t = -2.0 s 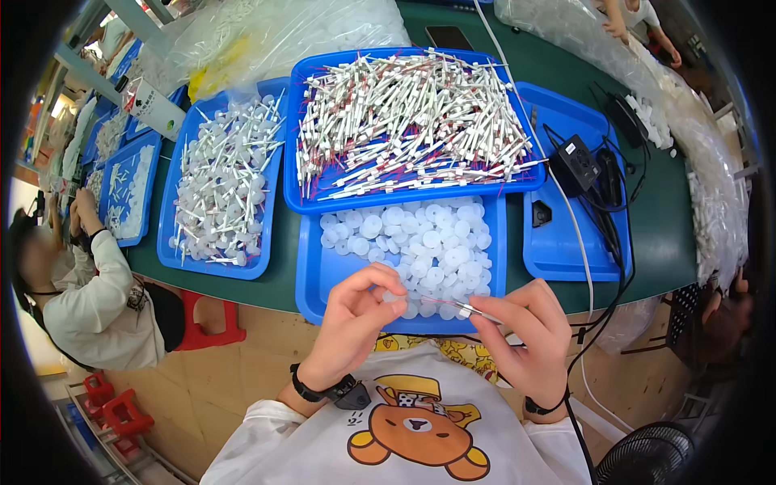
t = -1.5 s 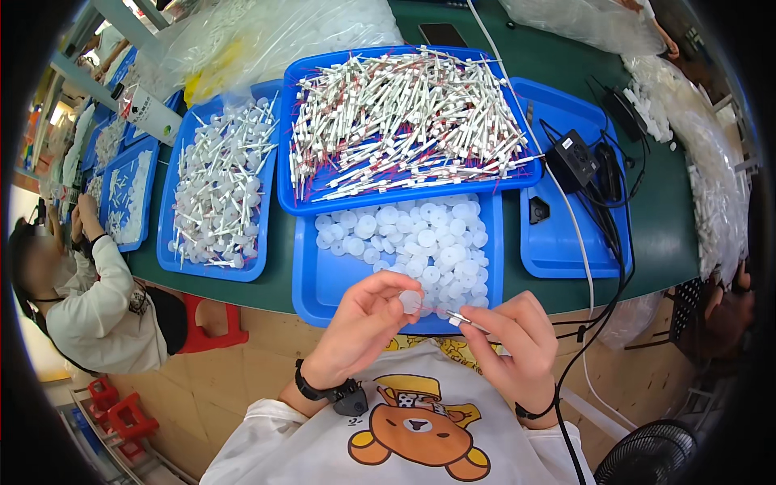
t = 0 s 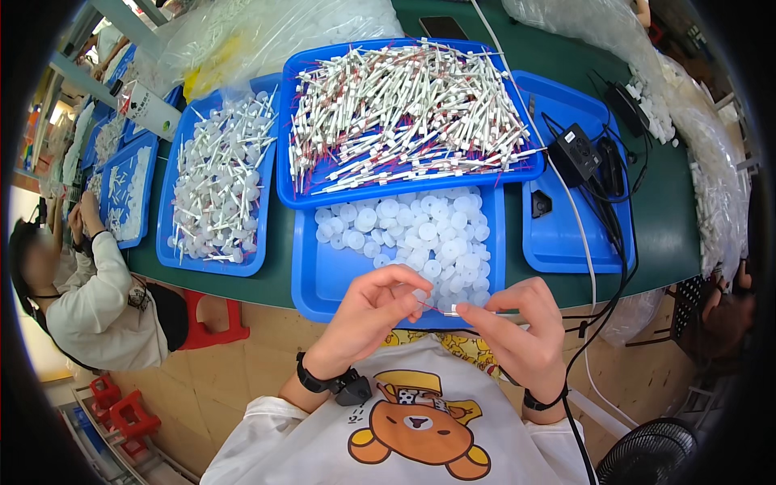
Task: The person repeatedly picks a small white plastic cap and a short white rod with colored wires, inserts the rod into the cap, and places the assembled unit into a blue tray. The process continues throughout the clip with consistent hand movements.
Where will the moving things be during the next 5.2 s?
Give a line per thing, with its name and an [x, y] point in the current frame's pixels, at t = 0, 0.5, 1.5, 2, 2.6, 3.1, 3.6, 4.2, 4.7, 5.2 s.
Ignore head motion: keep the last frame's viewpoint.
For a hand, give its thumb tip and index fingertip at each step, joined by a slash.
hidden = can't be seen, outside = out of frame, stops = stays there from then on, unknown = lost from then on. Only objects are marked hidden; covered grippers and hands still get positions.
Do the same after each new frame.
translucent white round cap: [422, 297] [424, 306] [424, 314] [421, 313] [429, 325] [433, 327] [429, 333] [238, 228] hidden hidden
white rod with red wires: [469, 313] [472, 309] [478, 322] [474, 328] [463, 333] [460, 331] [457, 334] [264, 210] hidden hidden
left hand: [413, 309]/[422, 290] [428, 315]/[430, 295] [423, 334]/[431, 302] [423, 336]/[423, 301] [429, 348]/[438, 309] [439, 342]/[442, 310] [433, 350]/[436, 318] [253, 235]/[233, 213] [366, 278]/[375, 259] [384, 275]/[390, 257]
right hand: [477, 327]/[465, 304] [476, 319]/[474, 298] [480, 344]/[472, 318] [475, 353]/[467, 329] [472, 354]/[459, 327] [448, 338]/[456, 320] [442, 335]/[439, 325] [444, 318]/[438, 301] [462, 309]/[456, 301] [530, 213]/[532, 206]

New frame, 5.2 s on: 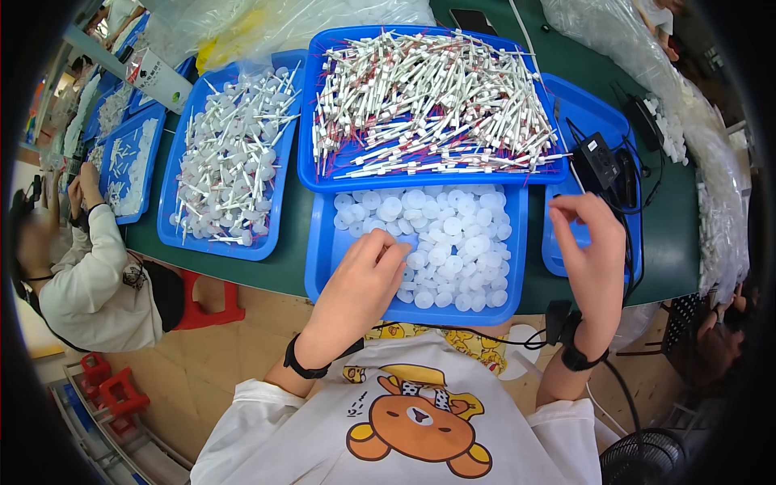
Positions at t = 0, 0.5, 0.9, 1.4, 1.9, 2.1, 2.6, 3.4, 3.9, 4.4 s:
translucent white round cap: hidden hidden hidden [393, 293] [396, 294] [395, 297] [405, 267] [428, 288] [431, 292] [450, 312]
white rod with red wires: hidden [509, 163] [531, 178] [467, 308] [480, 318] [482, 314] [503, 305] [489, 306] [484, 323] [482, 322]
left hand: [400, 268]/[408, 249] [398, 267]/[405, 254] [381, 263]/[392, 254] [439, 303]/[444, 274] [436, 288]/[447, 290] [436, 287]/[447, 285] [406, 279]/[428, 212] [424, 306]/[433, 227] [428, 308]/[411, 235] [435, 323]/[432, 257]
right hand: [554, 217]/[556, 209] [504, 166]/[507, 159] [533, 187]/[536, 180] [465, 320]/[470, 306] [470, 327]/[475, 312] [473, 323]/[480, 309] [497, 313]/[507, 300] [490, 317]/[497, 303] [487, 337]/[489, 322] [486, 339]/[488, 320]

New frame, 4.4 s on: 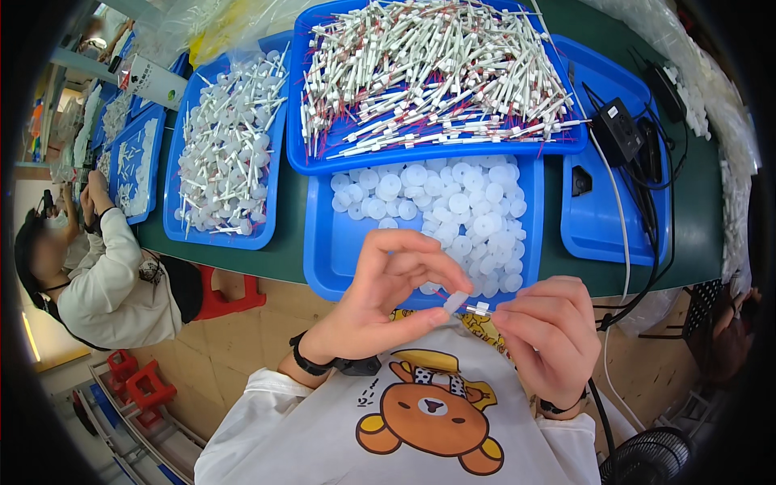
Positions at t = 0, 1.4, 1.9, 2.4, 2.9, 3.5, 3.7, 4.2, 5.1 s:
translucent white round cap: [455, 302] [246, 181] hidden hidden hidden hidden hidden hidden hidden
white rod with red wires: [491, 313] [273, 163] hidden hidden hidden hidden hidden hidden hidden
translucent white round cap: hidden hidden hidden hidden [375, 214] [394, 216] [403, 230] [404, 246] [444, 284]
white rod with red wires: hidden hidden hidden hidden [493, 86] [478, 107] [485, 140] [482, 252] [469, 290]
left hand: [439, 313]/[431, 241] [258, 193]/[226, 170] [378, 228]/[379, 201] [379, 229]/[378, 200] [381, 230]/[370, 203] [400, 231]/[386, 197] [406, 249]/[394, 204] [397, 269]/[405, 221] [441, 304]/[442, 263]
right hand: [496, 331]/[496, 312] [505, 292]/[504, 271] [537, 270]/[531, 262] [527, 136]/[525, 127] [493, 87]/[492, 77] [484, 113]/[476, 97] [483, 161]/[465, 134] [491, 267]/[468, 231] [465, 299]/[462, 280]

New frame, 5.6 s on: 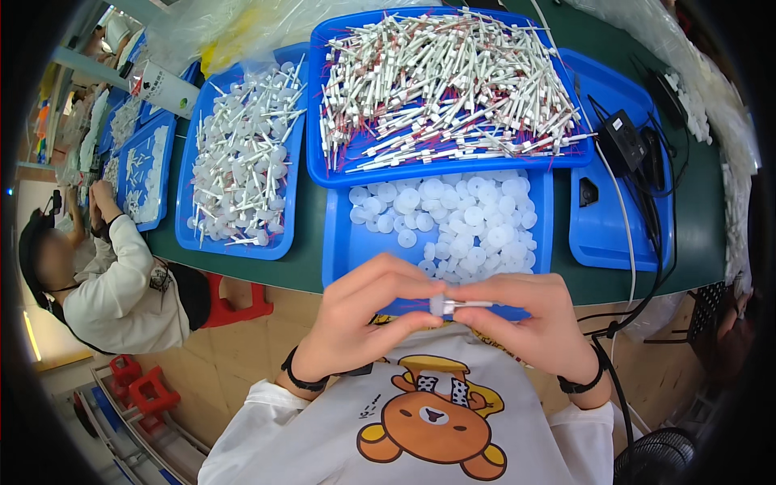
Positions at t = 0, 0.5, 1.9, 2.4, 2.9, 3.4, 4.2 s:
translucent white round cap: hidden hidden [411, 238] [421, 270] [427, 272] [436, 262] [456, 298]
white rod with red wires: hidden hidden [500, 163] [494, 280] [505, 275] [494, 285] [484, 303]
left hand: [431, 314]/[429, 281] [345, 233]/[350, 200] [413, 255]/[412, 217] [410, 295]/[421, 242] [414, 297]/[428, 247] [429, 284]/[437, 240] [447, 322]/[454, 279]
right hand: [463, 308]/[455, 281] [484, 261]/[483, 255] [521, 178]/[519, 159] [503, 294]/[500, 266] [516, 288]/[513, 266] [515, 307]/[505, 282] [509, 336]/[497, 290]

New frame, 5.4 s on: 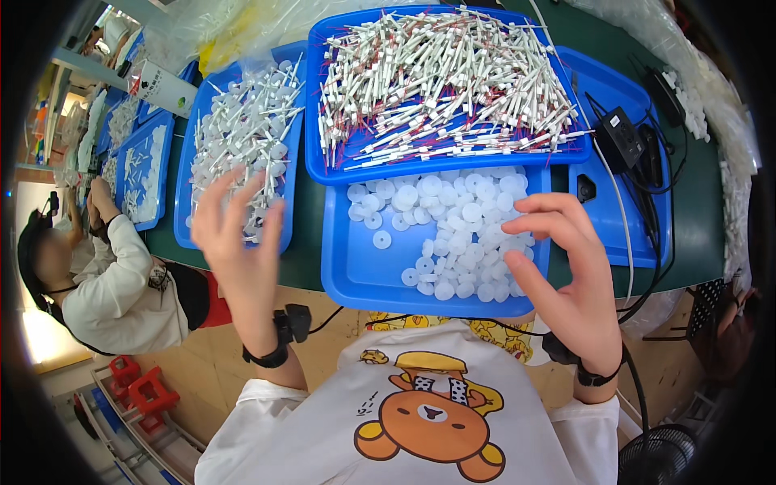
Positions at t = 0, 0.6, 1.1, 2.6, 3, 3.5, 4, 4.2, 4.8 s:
translucent white round cap: [381, 239] [363, 238] [388, 249] [432, 276] [441, 269] [463, 287] [461, 307] [458, 312] hidden
white rod with red wires: hidden hidden [471, 131] [506, 274] [501, 280] [487, 294] [492, 310] [495, 317] hidden
left hand: [275, 199]/[260, 175] [385, 254]/[388, 239] [403, 260]/[391, 233] [414, 301]/[434, 252] [431, 289]/[444, 247] [444, 312]/[464, 264] [447, 319]/[456, 292] [446, 317]/[454, 289] [237, 173]/[220, 150]
right hand: [512, 261]/[518, 225] [495, 132]/[494, 124] [471, 132]/[473, 126] [511, 283]/[504, 261] [514, 306]/[502, 269] [497, 316]/[493, 276] [472, 320]/[477, 303] [469, 314]/[464, 304] [503, 285]/[507, 243]

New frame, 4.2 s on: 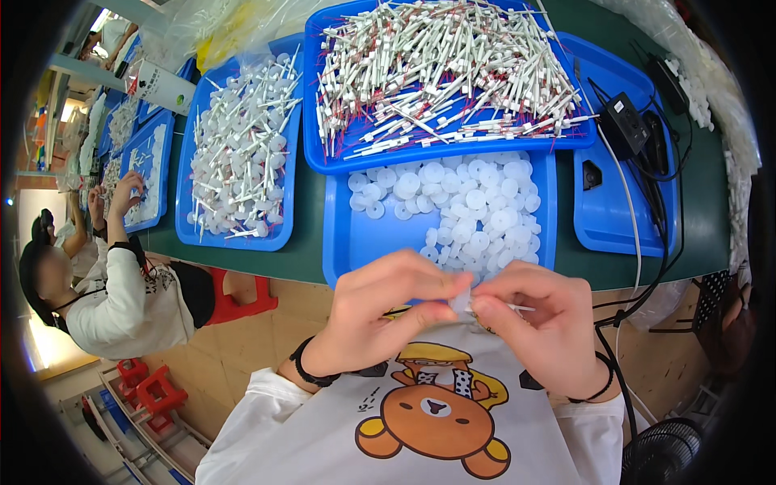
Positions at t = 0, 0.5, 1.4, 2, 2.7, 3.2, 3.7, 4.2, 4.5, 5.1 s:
translucent white round cap: hidden hidden [401, 221] [422, 242] [444, 267] [446, 258] [443, 250] [447, 256] [462, 270] [467, 280]
white rod with red wires: hidden hidden [486, 125] [511, 90] [537, 224] [538, 268] [531, 291] [531, 274] [518, 276] [520, 279]
left hand: [450, 307]/[458, 278] [237, 167]/[219, 144] [407, 230]/[399, 213] [413, 259]/[419, 219] [422, 287]/[442, 243] [430, 276]/[444, 237] [427, 264]/[443, 229] [434, 270]/[447, 232] [446, 282]/[460, 240] [454, 302]/[460, 265]
right hand: [473, 304]/[469, 294] [508, 273]/[511, 230] [489, 127]/[489, 119] [513, 105]/[514, 93] [538, 226]/[544, 199] [517, 269]/[542, 250] [493, 296]/[522, 267] [499, 286]/[525, 254] [496, 280]/[521, 264] [493, 290]/[501, 268]

